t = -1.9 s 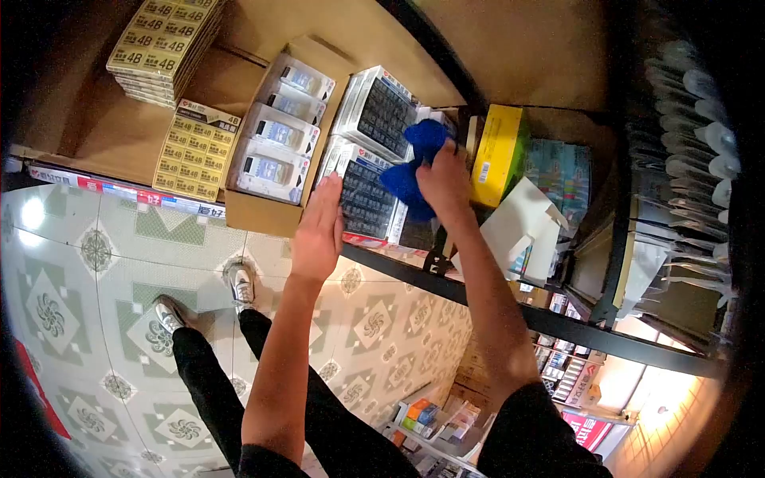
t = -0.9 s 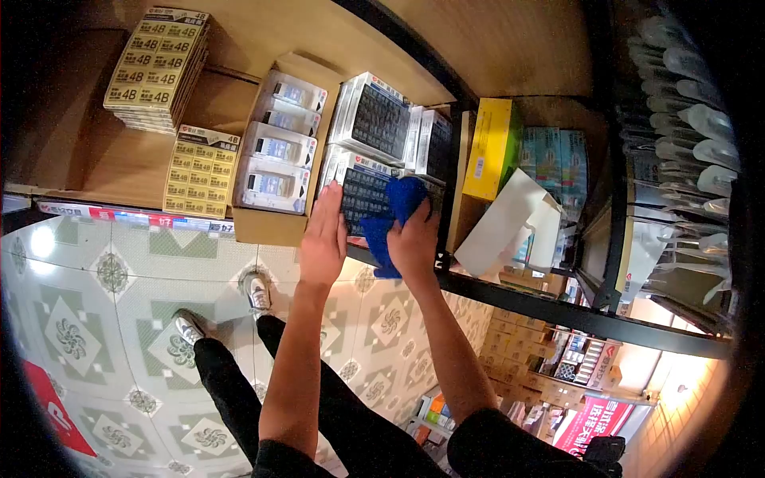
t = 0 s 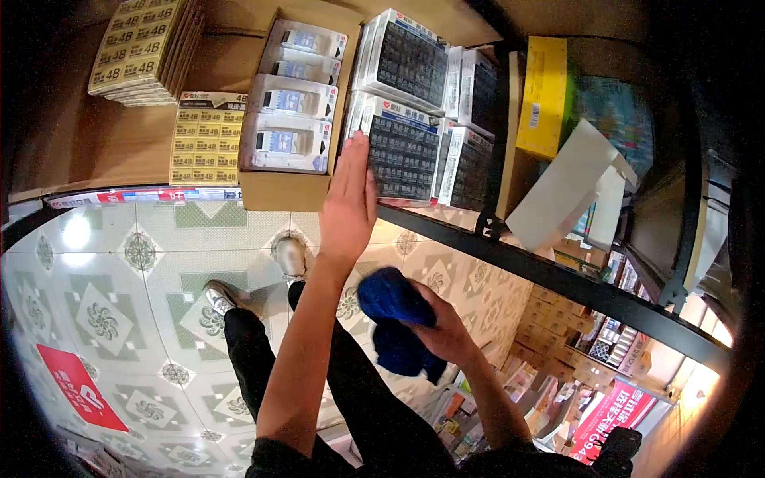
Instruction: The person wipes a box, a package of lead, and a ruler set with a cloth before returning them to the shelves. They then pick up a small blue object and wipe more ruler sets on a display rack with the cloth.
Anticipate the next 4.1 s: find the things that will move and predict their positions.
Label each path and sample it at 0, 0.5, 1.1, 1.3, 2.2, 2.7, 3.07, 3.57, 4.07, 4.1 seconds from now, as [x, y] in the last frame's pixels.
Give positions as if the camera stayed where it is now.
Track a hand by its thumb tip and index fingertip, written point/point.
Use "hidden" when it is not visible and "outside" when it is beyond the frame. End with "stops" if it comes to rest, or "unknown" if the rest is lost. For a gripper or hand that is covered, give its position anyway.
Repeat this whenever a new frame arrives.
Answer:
blue cleaning cloth: [398, 320] [466, 246] [465, 242] [443, 269] [359, 395] [295, 469] [215, 445] [117, 454] hidden hidden
left hand: [368, 175]/[364, 139] [434, 216]/[438, 185] [439, 208]/[435, 195] [438, 217]/[434, 209] outside outside outside outside unknown
right hand: [406, 316]/[409, 276] [499, 251]/[523, 231] [492, 237]/[517, 219] [448, 258]/[469, 231] [373, 444]/[377, 408] outside/[298, 449] [228, 467]/[222, 418] [132, 472]/[103, 434] unknown

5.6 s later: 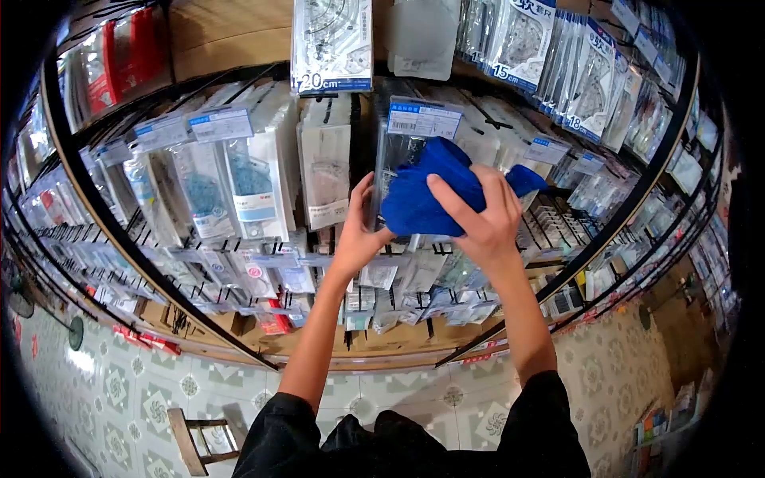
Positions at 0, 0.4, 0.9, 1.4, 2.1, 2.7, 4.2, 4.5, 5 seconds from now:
blue cleaning cloth: [435, 191] [410, 185] [403, 214] [403, 214] [403, 230] [457, 226] [492, 220] [508, 201] [491, 246]
left hand: [402, 228]/[373, 175] [402, 219]/[391, 183] [394, 226]/[391, 195] [365, 223]/[374, 179] [361, 199]/[371, 183] [370, 211]/[372, 192] [366, 213]/[365, 200] [367, 212]/[367, 207] [380, 215]/[375, 210]
right hand: [449, 207]/[434, 181] [423, 187]/[402, 172] [406, 224]/[393, 211] [410, 220]/[396, 204] [402, 236]/[390, 223] [472, 229]/[458, 207] [500, 220]/[489, 205] [520, 205]/[515, 177] [507, 252]/[487, 221]

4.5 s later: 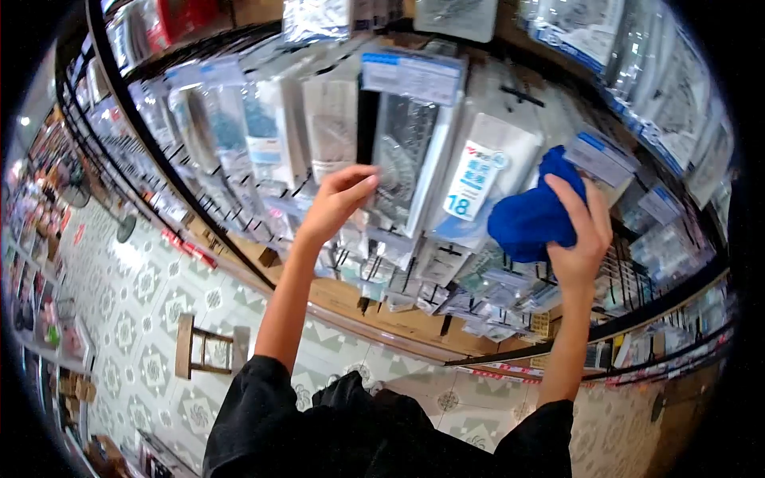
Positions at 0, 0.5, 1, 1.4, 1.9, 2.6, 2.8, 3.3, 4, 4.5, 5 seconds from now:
blue cleaning cloth: [534, 215] [487, 265] [289, 134] [299, 166] [312, 177] [243, 172] [229, 140] [216, 190] [172, 141] [202, 153] [210, 164]
left hand: [371, 180]/[377, 174] [379, 186]/[380, 179] [299, 202]/[300, 193] [256, 191]/[259, 184] [247, 176]/[243, 162] [252, 179]/[255, 169] [256, 182]/[259, 175] [238, 204]/[235, 187] [203, 166]/[199, 153] [226, 152]/[230, 140] [220, 156]/[224, 145]
right hand: [553, 228]/[549, 184] [507, 281]/[489, 231] [306, 154]/[275, 114] [313, 177]/[288, 140] [322, 183]/[304, 153] [248, 170]/[234, 159] [239, 143]/[220, 123] [226, 204]/[209, 155] [191, 158]/[156, 109] [220, 158]/[179, 123] [226, 167]/[191, 132]

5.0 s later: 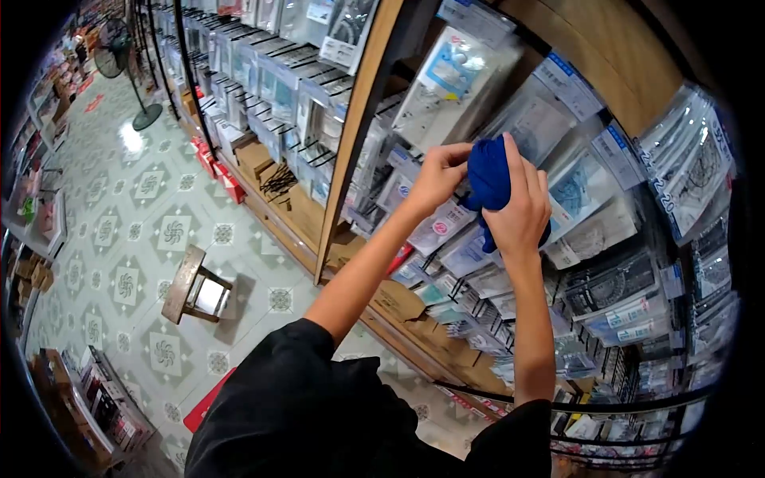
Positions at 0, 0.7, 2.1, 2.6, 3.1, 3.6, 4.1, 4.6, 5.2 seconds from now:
blue cleaning cloth: [493, 183] [428, 275] [402, 232] [447, 229] [436, 232] [443, 275] [472, 278] [475, 335] [509, 288]
left hand: [477, 165]/[485, 154] [426, 196]/[434, 184] [384, 178]/[395, 185] [390, 219]/[385, 214] [373, 230]/[368, 222] [382, 246]/[383, 247] [432, 268]/[433, 270] [466, 291]/[469, 267] [464, 275]/[472, 269]
right hand: [494, 192]/[509, 136] [423, 285]/[445, 240] [388, 237]/[383, 208] [436, 235]/[437, 200] [429, 232]/[425, 207] [435, 278]/[441, 247] [463, 274]/[466, 252] [462, 335]/[489, 317] [500, 288]/[509, 271]

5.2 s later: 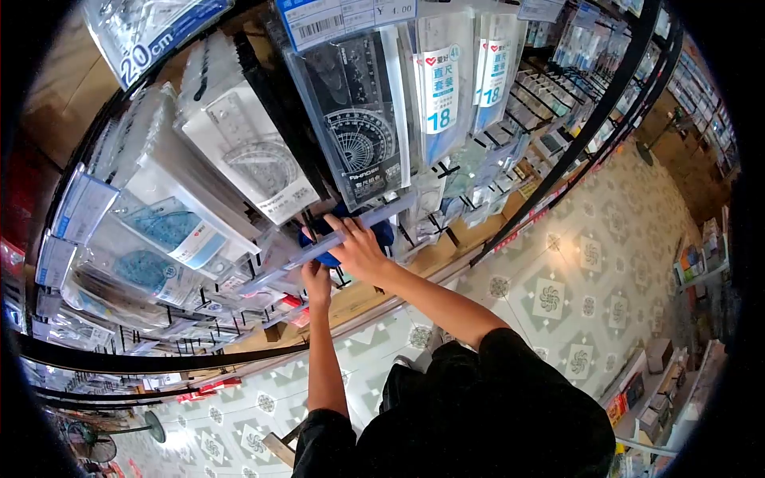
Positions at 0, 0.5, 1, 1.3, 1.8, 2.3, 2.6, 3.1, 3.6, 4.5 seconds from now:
blue cleaning cloth: [341, 239] [355, 242] [418, 227] [410, 220] [406, 232] [424, 251] [452, 228] [451, 183] [454, 192] [447, 205]
left hand: [324, 262]/[322, 249] [316, 263]/[317, 259] [366, 226]/[346, 212] [375, 222]/[370, 213] [373, 251]/[357, 226] [358, 240]/[360, 227] [392, 250]/[369, 240] [413, 201]/[392, 186] [402, 207]/[400, 197] [399, 214]/[389, 197]
right hand: [337, 249]/[317, 236] [346, 255]/[328, 227] [408, 242]/[403, 207] [401, 231]/[390, 212] [395, 243]/[385, 220] [412, 265]/[399, 240] [438, 240]/[442, 209] [443, 194]/[434, 180] [442, 203]/[441, 182] [438, 222]/[436, 189]

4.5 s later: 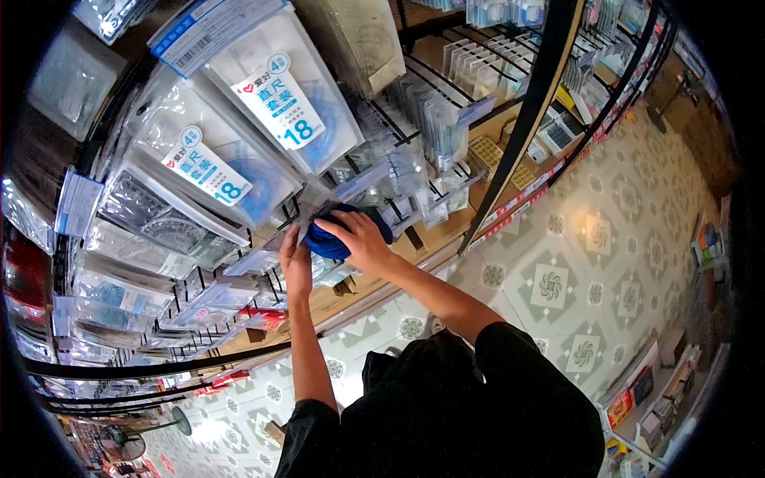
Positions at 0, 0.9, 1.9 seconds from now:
blue cleaning cloth: [341, 233] [390, 196] [393, 218]
left hand: [303, 242]/[297, 224] [338, 195]/[324, 181] [330, 195]/[326, 185]
right hand: [339, 248]/[316, 223] [385, 204]/[382, 160] [391, 227]/[392, 182]

